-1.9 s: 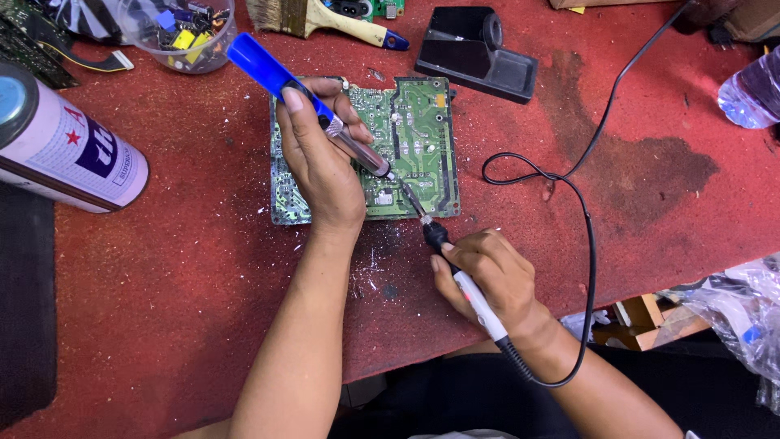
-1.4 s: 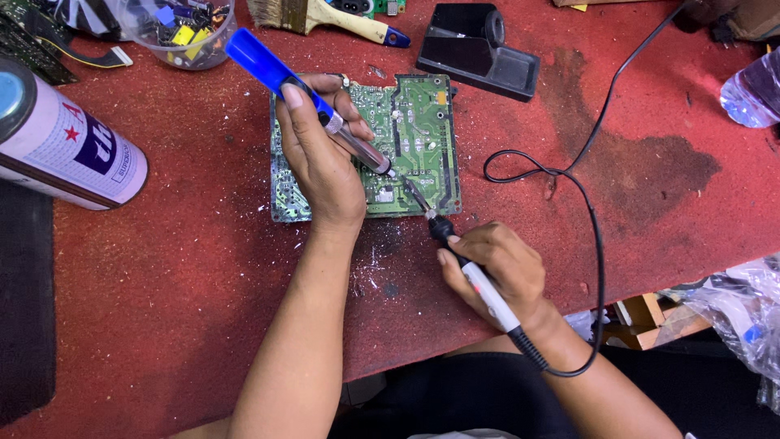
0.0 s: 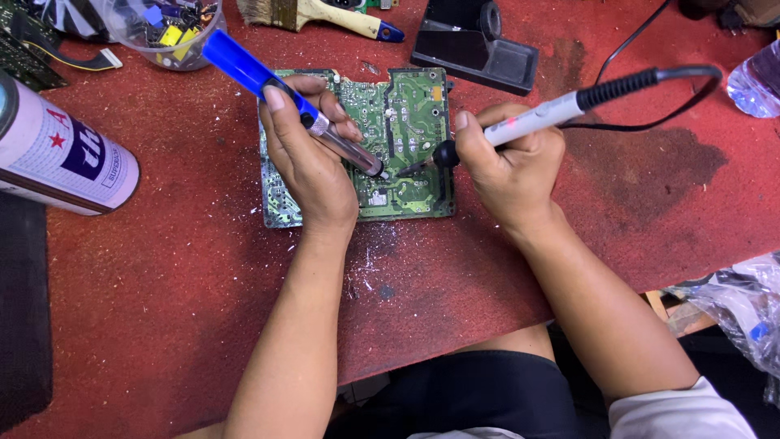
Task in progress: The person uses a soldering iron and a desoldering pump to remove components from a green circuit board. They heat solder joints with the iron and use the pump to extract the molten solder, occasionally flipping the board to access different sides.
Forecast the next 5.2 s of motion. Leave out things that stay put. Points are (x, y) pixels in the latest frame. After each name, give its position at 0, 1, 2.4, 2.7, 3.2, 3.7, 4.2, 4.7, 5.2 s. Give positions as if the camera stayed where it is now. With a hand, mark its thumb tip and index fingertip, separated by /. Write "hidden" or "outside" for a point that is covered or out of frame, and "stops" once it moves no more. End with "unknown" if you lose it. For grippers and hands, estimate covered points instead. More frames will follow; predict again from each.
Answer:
blue and silver desoldering pump: (301, 111) (308, 108) (311, 109) (311, 108) (292, 109) (276, 106) (294, 109) (300, 108) (376, 102)
white and black soldering iron: (512, 129) (506, 114) (519, 155) (520, 147) (522, 150) (524, 142) (524, 139) (524, 135) (589, 108)
left hand: (271, 98)/(315, 88) (281, 98)/(324, 88) (286, 98)/(328, 89) (287, 98)/(331, 89) (284, 94)/(304, 81) (261, 84)/(272, 71) (284, 87)/(294, 72) (297, 89)/(304, 74) (401, 120)/(398, 94)
right hand: (462, 113)/(472, 148) (458, 102)/(473, 135) (469, 134)/(479, 162) (474, 127)/(482, 154) (474, 127)/(482, 153) (478, 123)/(486, 152) (480, 121)/(487, 149) (480, 118)/(489, 149) (554, 79)/(548, 109)

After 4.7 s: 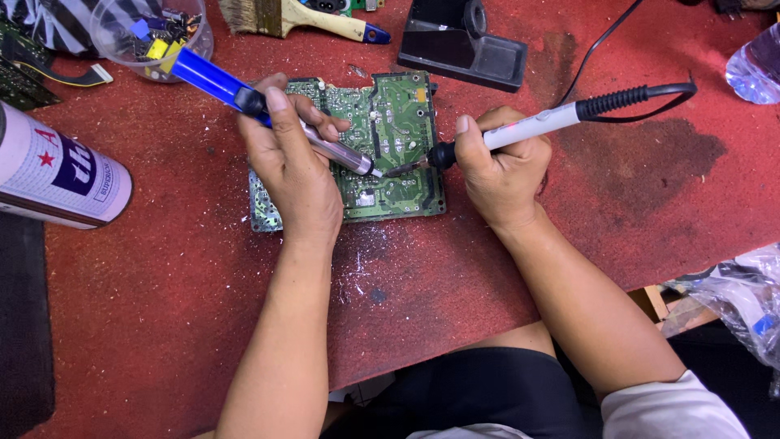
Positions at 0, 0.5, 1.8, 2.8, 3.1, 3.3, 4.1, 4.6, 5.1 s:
blue and silver desoldering pump: (279, 117) (354, 109) (245, 139) (260, 129) (268, 128) (279, 128) (271, 127) (280, 124) (282, 127)
white and black soldering iron: (509, 134) (575, 105) (535, 102) (511, 109) (511, 111) (510, 109) (521, 105) (524, 124) (519, 142)
left hand: (274, 100)/(283, 84) (379, 126)/(377, 100) (203, 114)/(204, 60) (217, 114)/(258, 86) (234, 115)/(272, 88) (248, 114)/(284, 90) (241, 114)/(276, 86) (251, 113)/(287, 89) (252, 113)/(287, 89)
right hand: (464, 119)/(475, 150) (538, 77)/(533, 106) (503, 83)/(502, 111) (475, 92)/(472, 120) (474, 97)/(476, 124) (473, 99)/(480, 125) (486, 89)/(483, 115) (478, 109)/(483, 135) (473, 121)/(482, 146)

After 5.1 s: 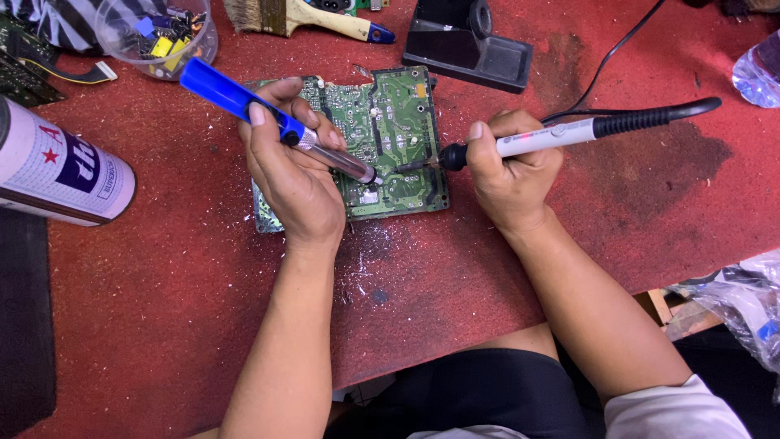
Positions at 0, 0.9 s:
blue and silver desoldering pump: (285, 127) (264, 123)
left hand: (255, 113)/(291, 89) (238, 114)/(262, 87)

